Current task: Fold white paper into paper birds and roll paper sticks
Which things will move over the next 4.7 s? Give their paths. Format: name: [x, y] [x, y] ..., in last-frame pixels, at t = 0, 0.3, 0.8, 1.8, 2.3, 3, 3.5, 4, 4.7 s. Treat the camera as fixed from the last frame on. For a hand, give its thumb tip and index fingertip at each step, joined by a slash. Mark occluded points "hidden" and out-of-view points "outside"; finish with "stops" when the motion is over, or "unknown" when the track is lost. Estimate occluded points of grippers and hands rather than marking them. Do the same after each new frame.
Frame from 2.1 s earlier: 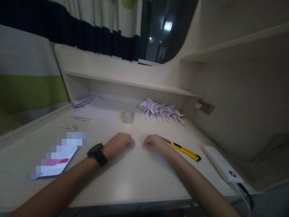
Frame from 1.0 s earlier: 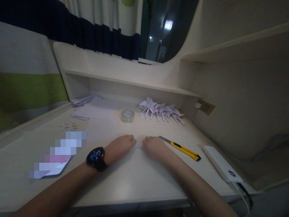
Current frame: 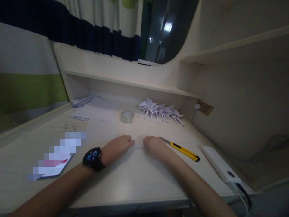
white paper rolled into a stick: [139, 146] [138, 146] [138, 147] [138, 146] [138, 146] [137, 145] [139, 142] [140, 140] [141, 135]
left hand: [129, 145]/[130, 147] [128, 144]/[127, 149] [129, 145]/[130, 150] [129, 145]/[129, 148] [129, 144]/[129, 149] [129, 144]/[127, 147] [128, 141]/[131, 143] [132, 140]/[134, 139] [132, 136]/[135, 138]
right hand: [149, 146]/[146, 145] [150, 146]/[147, 147] [151, 147]/[146, 150] [146, 149]/[145, 149] [151, 146]/[147, 148] [146, 149]/[147, 150] [152, 145]/[148, 144] [149, 142]/[147, 139] [148, 135]/[146, 134]

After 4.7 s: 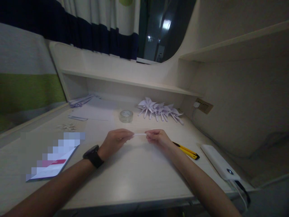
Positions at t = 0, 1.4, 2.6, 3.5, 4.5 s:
left hand: [132, 136]/[134, 137] [130, 139]/[136, 139] [138, 139]/[141, 136] [134, 142]/[141, 139] [137, 141]/[136, 145]

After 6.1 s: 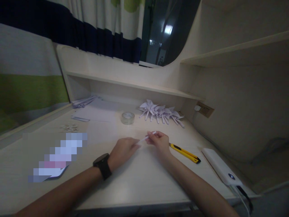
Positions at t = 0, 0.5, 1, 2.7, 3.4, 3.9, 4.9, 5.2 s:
white paper rolled into a stick: [143, 140] [147, 135] [147, 135] [119, 104] [119, 103] [119, 104] [118, 104] [117, 106]
yellow utility knife: [182, 151] [182, 151] [182, 151] hidden [134, 104] [132, 103] [134, 104] [133, 109]
left hand: [140, 145]/[140, 145] [144, 139]/[148, 135] [143, 138]/[147, 137] [122, 109]/[120, 110] stops
right hand: [148, 132]/[149, 135] [151, 131]/[151, 133] [151, 131]/[152, 130] unknown

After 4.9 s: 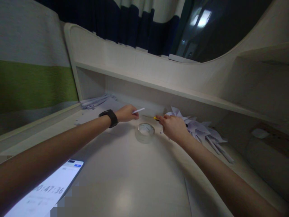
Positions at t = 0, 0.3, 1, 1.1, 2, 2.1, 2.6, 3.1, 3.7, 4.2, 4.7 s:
white paper rolled into a stick: [135, 112] [133, 113] [130, 108] [128, 105] [163, 210] [165, 215] [152, 203] [158, 204] [157, 215] outside outside
yellow utility knife: [162, 120] [157, 125] [157, 128] [164, 127] [233, 195] [233, 198] [242, 215] hidden hidden hidden hidden
left hand: [138, 118]/[137, 119] [137, 118]/[134, 120] [133, 113]/[132, 114] [133, 111]/[131, 112] outside/[188, 203] outside/[188, 213] outside/[173, 202] outside/[180, 216] outside/[183, 211] outside outside
right hand: [163, 123]/[158, 118] [152, 126]/[156, 125] [152, 125]/[155, 127] [161, 124]/[160, 127] [221, 179]/[217, 178] [219, 180]/[216, 180] [217, 183]/[214, 183] [186, 214]/[187, 216] outside outside/[214, 195] [216, 210]/[221, 178]

